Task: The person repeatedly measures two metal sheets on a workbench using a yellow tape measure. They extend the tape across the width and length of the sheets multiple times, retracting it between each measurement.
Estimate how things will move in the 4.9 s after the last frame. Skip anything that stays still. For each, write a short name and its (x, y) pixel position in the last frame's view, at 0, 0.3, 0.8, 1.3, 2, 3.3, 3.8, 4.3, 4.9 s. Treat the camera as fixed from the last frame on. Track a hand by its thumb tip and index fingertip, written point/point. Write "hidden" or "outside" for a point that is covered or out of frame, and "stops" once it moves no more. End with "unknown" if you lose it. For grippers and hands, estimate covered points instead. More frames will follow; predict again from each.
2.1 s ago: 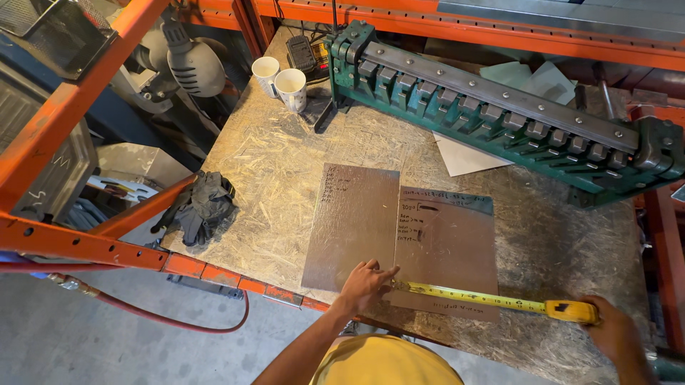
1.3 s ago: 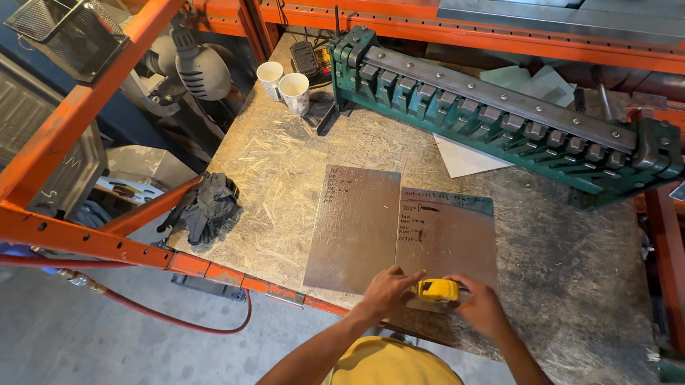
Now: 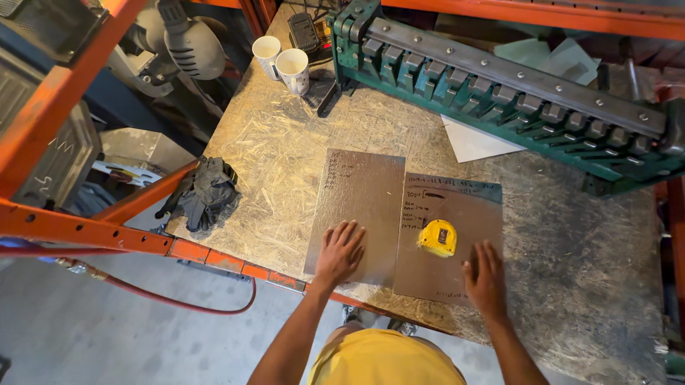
yellow tape measure: (439, 237) (439, 237) (439, 237) (439, 237) (437, 237) (427, 262) (458, 260) (570, 288) (577, 293)
left hand: (363, 247)/(366, 228) (362, 248)/(365, 229) (363, 247)/(366, 227) (363, 247)/(366, 228) (363, 250)/(364, 231) (414, 274)/(419, 255) (401, 262)/(405, 253) stops
right hand: (466, 261)/(475, 243) (465, 263)/(473, 245) (466, 263)/(474, 244) (466, 264)/(474, 245) (442, 250)/(452, 216) (430, 282)/(422, 251) (465, 278)/(455, 248) (573, 306)/(572, 271) (584, 309)/(583, 277)

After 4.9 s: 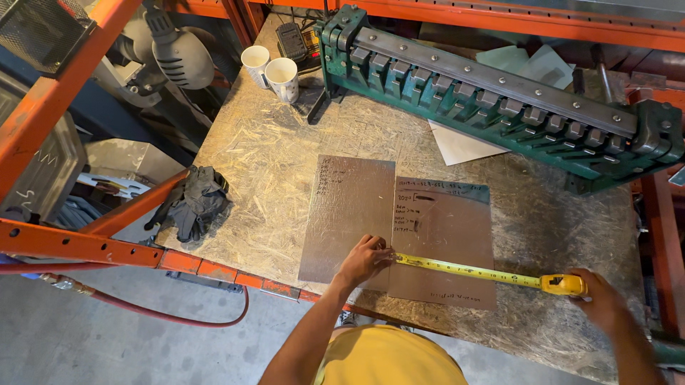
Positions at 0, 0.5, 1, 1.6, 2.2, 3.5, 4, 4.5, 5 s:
yellow tape measure: (562, 286) (534, 274) (435, 260) (353, 231) (432, 231) (374, 237) (325, 259) (374, 265) (576, 305)
left hand: (392, 264)/(395, 252) (401, 261)/(402, 251) (412, 265)/(416, 254) (327, 238)/(330, 225) (309, 231)/(309, 224) (355, 245)/(356, 241) (306, 266)/(308, 258) (298, 267)/(300, 261) (296, 268)/(303, 253)
right hand: (569, 301)/(567, 270) (539, 290)/(538, 262) (445, 277)/(438, 250) (357, 250)/(353, 224) (439, 246)/(435, 220) (379, 252)/(373, 228) (325, 275)/(325, 251) (380, 284)/(373, 258) (588, 320)/(585, 292)

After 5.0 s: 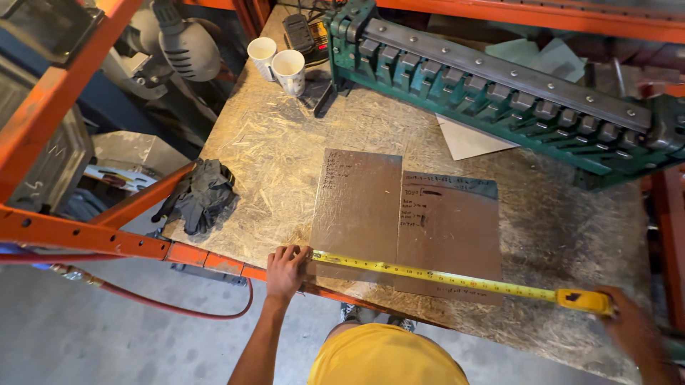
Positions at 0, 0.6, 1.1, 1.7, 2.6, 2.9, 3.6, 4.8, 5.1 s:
yellow tape measure: (584, 302) (587, 305) (565, 296) (411, 254) (425, 238) (424, 236) (424, 236) (423, 241) (417, 250)
left hand: (302, 262)/(309, 247) (306, 260)/(310, 247) (309, 269)/(312, 250) (388, 259)/(390, 251) (403, 241)/(402, 242) (362, 229)/(357, 208) (354, 232)/(350, 211) (363, 241)/(368, 227) (406, 258)/(407, 239)
right hand: (595, 317)/(592, 289) (595, 320)/(596, 292) (578, 317)/(575, 283) (428, 276)/(420, 247) (445, 248)/(447, 235) (468, 248)/(482, 228) (469, 254)/(478, 236) (419, 260)/(427, 222) (419, 268)/(413, 235)

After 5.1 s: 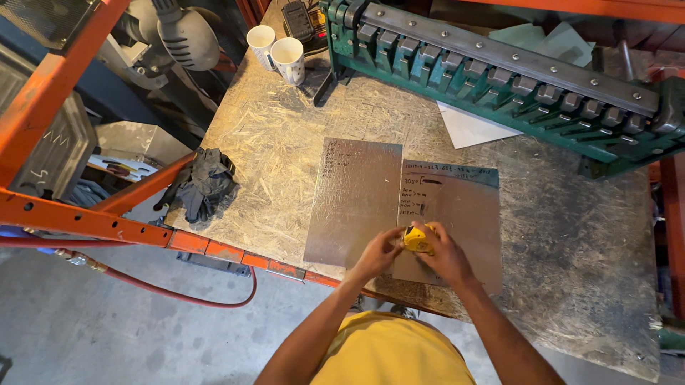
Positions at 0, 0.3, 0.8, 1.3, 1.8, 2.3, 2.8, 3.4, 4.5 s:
yellow tape measure: (418, 238) (416, 239) (430, 224) (518, 226) (547, 233) (547, 233) (494, 219) (378, 237) (429, 255)
left hand: (407, 246)/(408, 227) (407, 250)/(405, 235) (347, 223)/(352, 214) (317, 203)/(320, 195) (317, 202)/(320, 193) (318, 200)/(321, 193) (353, 204)/(356, 194) (358, 243)/(359, 235) (301, 249)/(305, 240)
right hand: (420, 256)/(413, 222) (418, 259)/(411, 228) (435, 242)/(427, 211) (523, 242)/(524, 214) (558, 254)/(557, 223) (555, 252)/(556, 222) (498, 230)/(500, 203) (381, 255)/(377, 223) (437, 270)/(432, 246)

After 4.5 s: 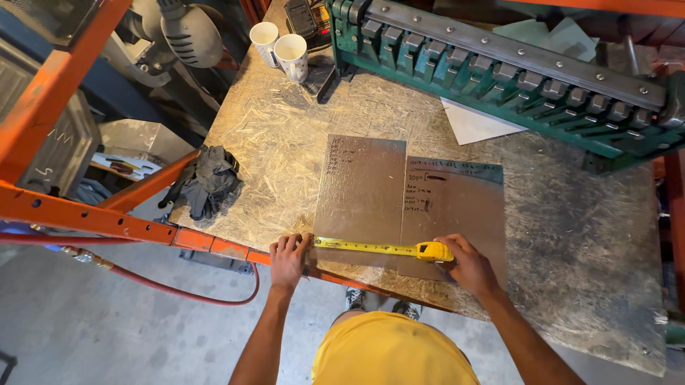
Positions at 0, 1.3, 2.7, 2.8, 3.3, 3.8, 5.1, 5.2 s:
yellow tape measure: (433, 251) (419, 250) (541, 273) (541, 273) (430, 258) (430, 220) stops
left hand: (306, 246)/(310, 237) (395, 252)/(397, 251) (399, 259)/(403, 250) (400, 258)/(403, 250) (409, 261)/(406, 257) (407, 234)/(406, 236) (371, 201)/(365, 183) (371, 201)/(366, 182)
right hand: (442, 266)/(437, 242) (422, 265)/(422, 239) (547, 289)/(547, 262) (547, 289)/(547, 261) (441, 273)/(434, 244) (432, 234)/(446, 212) (468, 219)/(474, 203) (469, 218)/(475, 202)

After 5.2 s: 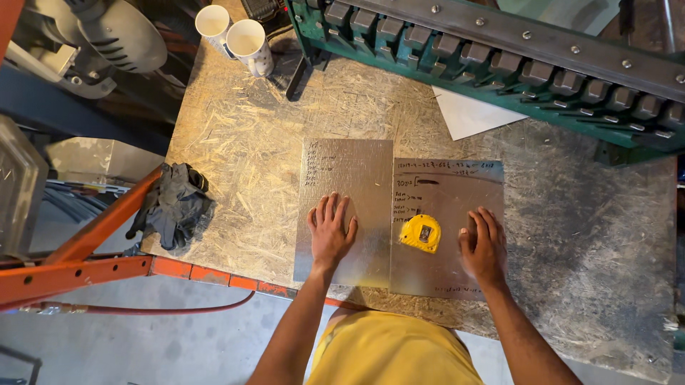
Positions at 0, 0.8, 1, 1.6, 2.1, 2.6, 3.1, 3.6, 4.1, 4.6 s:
yellow tape measure: (421, 233) (421, 233) (421, 233) (420, 234) (415, 252) (417, 264) (429, 265) (511, 280) (555, 297) (493, 279)
left hand: (355, 220)/(348, 198) (355, 221)/(348, 200) (355, 222)/(348, 201) (357, 230)/(362, 225) (401, 267)/(406, 239) (405, 277)/(408, 252) (392, 272)/(396, 262) stops
right hand: (464, 232)/(471, 213) (464, 233)/(471, 215) (464, 234)/(471, 216) (417, 248)/(426, 214) (413, 275)/(415, 236) (418, 284)/(413, 255) (430, 292)/(419, 264) (518, 296)/(512, 263) (564, 312)/(561, 276) (495, 295)/(497, 266)

